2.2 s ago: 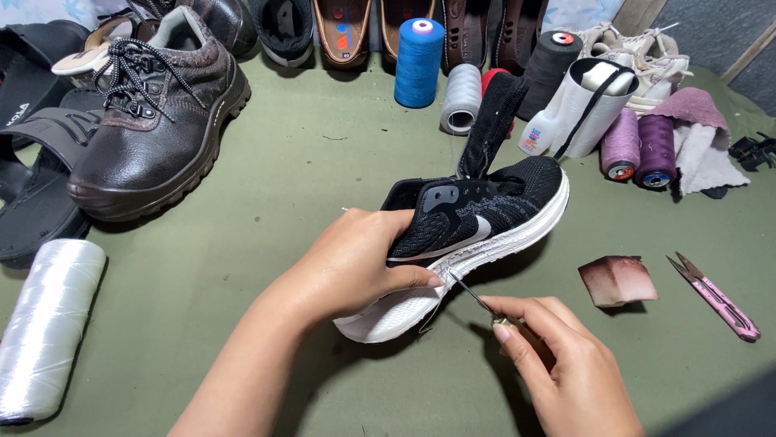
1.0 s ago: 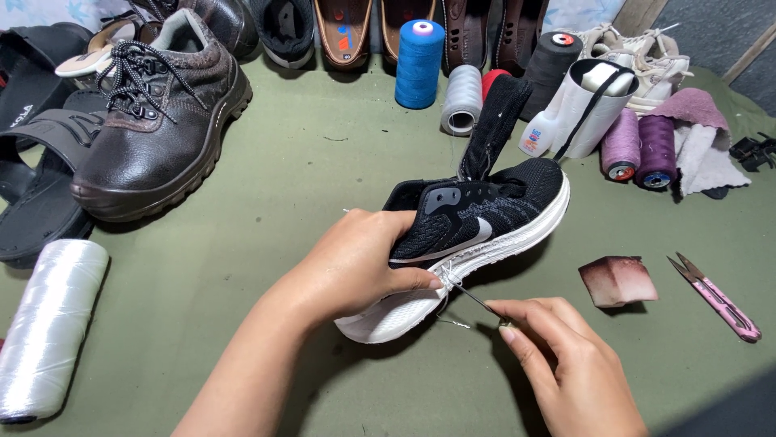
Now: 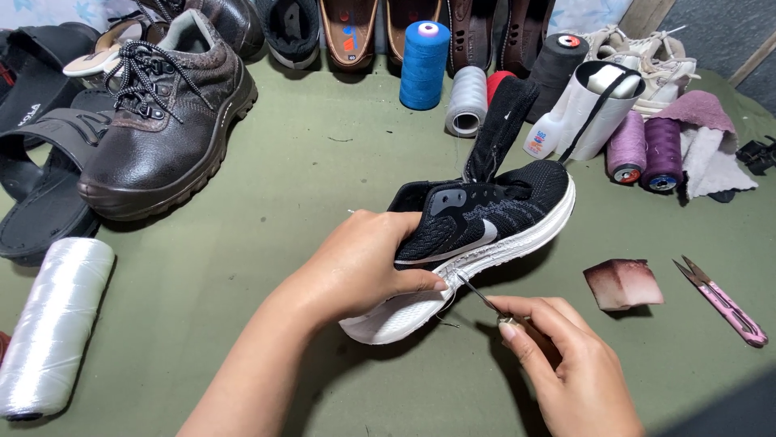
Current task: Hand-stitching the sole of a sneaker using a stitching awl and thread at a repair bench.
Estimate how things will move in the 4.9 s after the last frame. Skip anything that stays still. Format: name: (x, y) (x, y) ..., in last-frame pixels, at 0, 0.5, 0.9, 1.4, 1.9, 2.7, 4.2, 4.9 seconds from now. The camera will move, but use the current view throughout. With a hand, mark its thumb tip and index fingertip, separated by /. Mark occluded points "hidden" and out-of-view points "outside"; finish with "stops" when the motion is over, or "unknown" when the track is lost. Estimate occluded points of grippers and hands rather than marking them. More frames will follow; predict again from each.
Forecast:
black sneaker with white sole: (466, 243) (466, 242) (465, 242) (465, 243) (463, 242) (434, 263) (423, 259) (420, 262)
wooden-handled stitching awl: (508, 320) (511, 322) (510, 321) (507, 321) (514, 383) (563, 314) (580, 323) (580, 323)
white stitching thread: (453, 285) (454, 285) (454, 286) (454, 287) (465, 311) hidden (368, 311) (371, 315)
left hand: (441, 288)/(414, 260) (439, 288)/(417, 258) (440, 288)/(415, 260) (439, 290)/(423, 255) (438, 287)/(413, 259) (442, 286)/(440, 271) (383, 302)/(384, 316) (375, 322)/(367, 335)
right hand: (506, 328)/(489, 308) (508, 329)/(491, 308) (510, 329)/(491, 306) (505, 328)/(487, 304) (517, 391)/(485, 374) (539, 312)/(537, 273) (433, 354)/(427, 364) (425, 357)/(416, 364)

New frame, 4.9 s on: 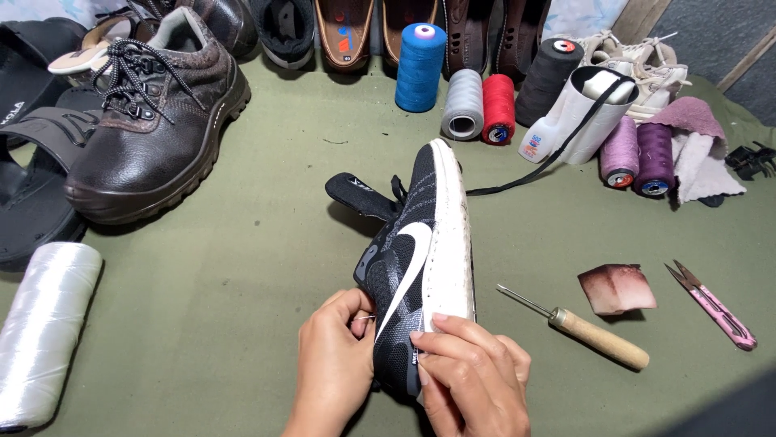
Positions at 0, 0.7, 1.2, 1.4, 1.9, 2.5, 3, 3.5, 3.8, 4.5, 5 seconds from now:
black sneaker with white sole: (417, 265) (424, 183) (430, 185) (434, 185) (432, 188) (433, 190) (435, 189) (437, 185) (433, 185) (459, 186) (444, 201)
white stitching thread: (367, 318) (382, 260) (392, 218) (392, 216) (490, 207) (502, 207) (514, 212) (377, 253) (361, 278) (418, 284) (473, 290)
left hand: (371, 325)/(363, 338) (389, 214)/(371, 242) (389, 229)/(391, 241) (386, 230)/(385, 239) (381, 232)/(382, 240) (364, 227)/(362, 234) (350, 231)/(345, 238) (343, 283)/(339, 304) (316, 330)/(300, 352) (458, 211)/(419, 235) (410, 229)/(386, 212)
right hand: (424, 362)/(415, 369) (429, 243)/(431, 252) (444, 252)/(441, 259) (452, 253)/(447, 260) (534, 222)/(521, 230) (537, 216)/(522, 228) (536, 225)/(518, 234) (460, 263)/(443, 258) (463, 265)/(445, 264) (495, 284)/(487, 293) (547, 347)/(555, 313)

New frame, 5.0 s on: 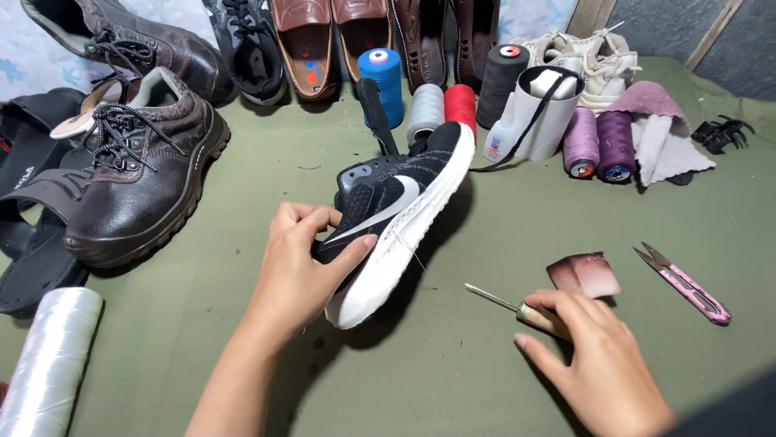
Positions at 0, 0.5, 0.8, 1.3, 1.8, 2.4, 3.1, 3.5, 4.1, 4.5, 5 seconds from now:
black sneaker with white sole: (400, 212) (402, 231) (403, 233) (413, 241) (415, 243) (417, 243) (417, 245) (421, 242) stops
wooden-handled stitching awl: (537, 319) (566, 311) (498, 325) (466, 326) (455, 325) (449, 323) (452, 318) (460, 326) (473, 325) (453, 334) (454, 336)
left hand: (369, 242)/(349, 229) (366, 264)/(330, 282) (374, 270)/(343, 281) (381, 281)/(348, 285) (383, 285)/(354, 284) (387, 286)/(351, 290) (386, 287)/(338, 289) (389, 286)/(364, 288) (390, 283)/(357, 293) (390, 283)/(373, 295) (389, 280)/(383, 300)
right hand: (524, 342)/(529, 307) (568, 322)/(567, 296) (495, 329)/(492, 308) (468, 332)/(469, 322) (459, 331)/(453, 322) (455, 335)/(441, 336) (452, 327)/(447, 322) (464, 325)/(456, 315) (475, 339)/(473, 313) (457, 344)/(451, 323) (461, 333)/(457, 322)

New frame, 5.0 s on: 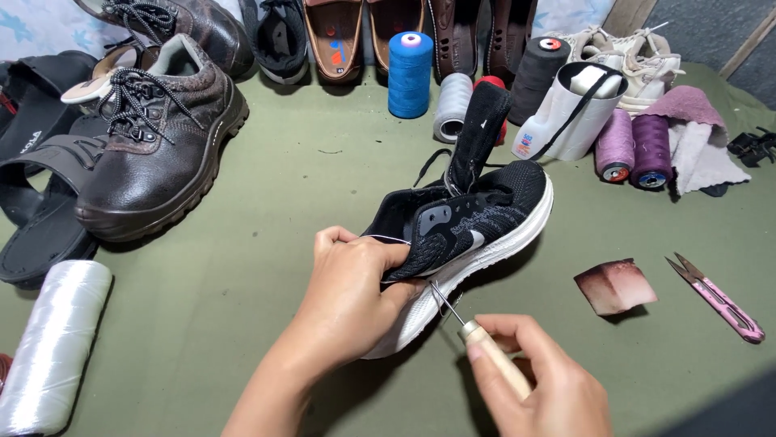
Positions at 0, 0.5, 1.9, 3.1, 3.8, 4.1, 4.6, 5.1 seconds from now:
black sneaker with white sole: (455, 246) (455, 244) (454, 245) (462, 249) (453, 257) (431, 224) (431, 227) (421, 232)
wooden-handled stitching awl: (479, 341) (478, 338) (468, 338) hidden (469, 342) (451, 295) (453, 299) (466, 301)
white stitching thread: (438, 303) (438, 303) (438, 303) (438, 303) (438, 303) (438, 303) (438, 303) (380, 254)
left hand: (415, 279)/(409, 299) (421, 279)/(404, 295) (414, 277)/(411, 294) (404, 294)/(400, 302) (420, 299)/(419, 316) (396, 263)/(400, 305) (383, 285)/(396, 283) (416, 283)/(428, 296)
right hand: (486, 339)/(482, 327) (481, 339)/(478, 330) (467, 335)/(474, 319) (460, 349)/(443, 298) (466, 350)/(456, 319) (450, 307)/(462, 315) (451, 307)/(458, 315) (458, 317)/(486, 241)

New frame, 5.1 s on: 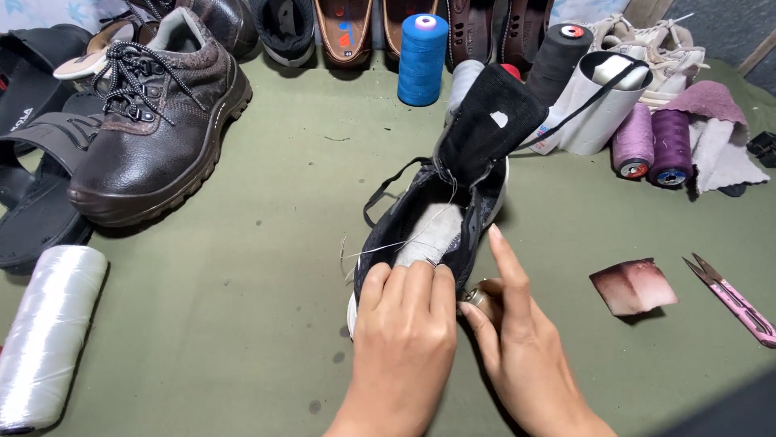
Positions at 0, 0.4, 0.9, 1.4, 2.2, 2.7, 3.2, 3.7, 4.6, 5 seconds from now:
black sneaker with white sole: (434, 225) (425, 233) (439, 226) (438, 233) (456, 228) (460, 231) (462, 231) (466, 235) (486, 252) (487, 253)
wooden-handled stitching awl: (477, 297) (481, 302) (484, 300) (495, 298) (464, 330) hidden hidden hidden (458, 313) (457, 314)
white stitching thread: (390, 246) (377, 265) (369, 269) (377, 280) (380, 261) (376, 267) (377, 265) (383, 266) (450, 307) (447, 312)
left hand: (427, 278)/(439, 292) (446, 300)/(441, 277) (414, 311)/(441, 279) (447, 295)/(450, 274) (419, 299)/(426, 294) (407, 305)/(420, 307) (405, 302)/(420, 302) (407, 304)/(420, 305) (389, 293)/(408, 283) (388, 293)/(405, 287)
right hand: (467, 313)/(500, 236) (472, 318)/(486, 250) (484, 315)/(508, 241) (489, 306)/(503, 228) (464, 312)/(456, 320) (471, 327)/(466, 346) (477, 336)/(475, 356) (480, 344)/(479, 350) (466, 353)/(461, 298) (467, 366)/(463, 301)

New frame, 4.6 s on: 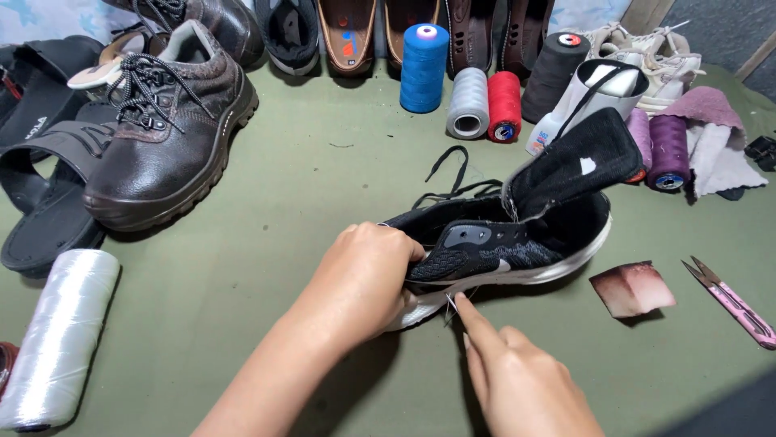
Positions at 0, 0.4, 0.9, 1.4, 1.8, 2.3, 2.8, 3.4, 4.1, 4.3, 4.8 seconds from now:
black sneaker with white sole: (485, 251) (486, 253) (483, 253) (466, 251) (465, 252) (473, 259) (467, 250) (461, 243) (459, 243) (460, 243) (445, 228)
wooden-handled stitching awl: (458, 312) (457, 313) (489, 363) (480, 365) (489, 336) (508, 369) (483, 343) (495, 326) (490, 334) (501, 330) (520, 340)
white stitching thread: (450, 305) (447, 310) (455, 304) (441, 302) (443, 300) (451, 318) (442, 301) (440, 286) (439, 287) (440, 287) (433, 266)
left hand: (391, 291)/(410, 282) (390, 292)/(407, 286) (408, 304)/(403, 288) (418, 291)/(363, 280) (417, 293)/(368, 283) (427, 305)/(381, 293) (415, 285)/(391, 282) (411, 277)/(395, 275) (411, 277)/(387, 275) (411, 278)/(385, 278) (409, 266)/(365, 258)
right hand: (466, 350)/(461, 297) (467, 363)/(463, 299) (488, 344)/(455, 314) (470, 336)/(439, 303) (477, 337)/(450, 292) (498, 338)/(459, 314) (468, 341)/(449, 295) (474, 324)/(482, 326) (478, 310)/(466, 338) (475, 328)/(479, 328) (506, 327)/(509, 327)

